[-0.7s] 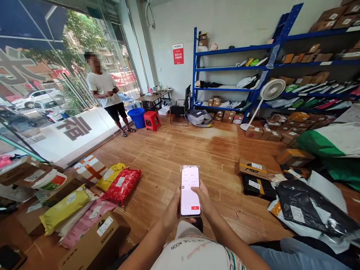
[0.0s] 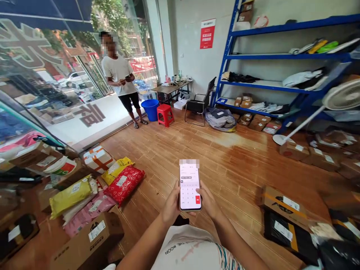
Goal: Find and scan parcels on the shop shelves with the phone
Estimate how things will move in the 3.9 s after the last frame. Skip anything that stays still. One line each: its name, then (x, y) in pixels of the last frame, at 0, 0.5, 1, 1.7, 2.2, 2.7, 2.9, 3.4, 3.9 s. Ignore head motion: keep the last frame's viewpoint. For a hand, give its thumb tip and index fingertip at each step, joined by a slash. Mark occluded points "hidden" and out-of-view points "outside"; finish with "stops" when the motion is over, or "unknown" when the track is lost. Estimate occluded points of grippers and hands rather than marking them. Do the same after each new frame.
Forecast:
smartphone: (190, 186) (164, 123) (172, 102) (167, 90) (162, 83) stops
left hand: (181, 186)/(186, 176) (160, 123)/(162, 122) (170, 102)/(172, 103) (165, 90)/(165, 92) (161, 82)/(162, 84) (164, 81)/(165, 83) (165, 81)/(165, 83) (165, 81)/(165, 83) (162, 81)/(163, 82)
right hand: (196, 188)/(190, 181) (167, 123)/(165, 121) (174, 101)/(173, 99) (168, 89)/(166, 88) (163, 81)/(162, 80) (166, 76)/(166, 77) (165, 76)/(166, 77) (166, 77)/(165, 77) (164, 78)/(164, 80)

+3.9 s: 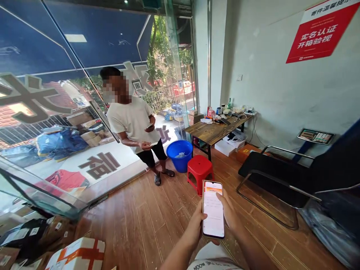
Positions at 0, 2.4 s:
left hand: (208, 217)/(209, 196) (167, 140)/(168, 140)
right hand: (216, 192)/(214, 188) (220, 198)/(213, 197)

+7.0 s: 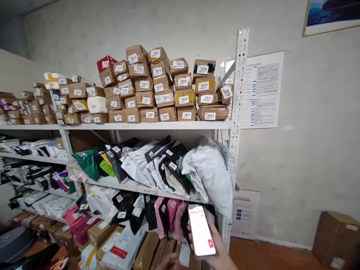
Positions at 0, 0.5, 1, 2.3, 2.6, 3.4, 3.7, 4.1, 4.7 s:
smartphone: (201, 231) (168, 152) (164, 148) (174, 143) (174, 143) hidden hidden hidden hidden
long narrow cardboard parcel labelled 7038: (225, 93) (225, 93) (225, 93) (217, 95) (222, 92) (210, 125) (205, 139) stops
right hand: (205, 214)/(192, 224) (168, 146)/(167, 148) (166, 143)/(166, 145) (212, 113)/(214, 101) (220, 102)/(221, 83) unknown

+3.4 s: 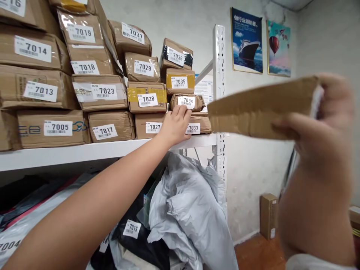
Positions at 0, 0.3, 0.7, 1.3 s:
long narrow cardboard parcel labelled 7038: (201, 145) (197, 172) (197, 175) (197, 175)

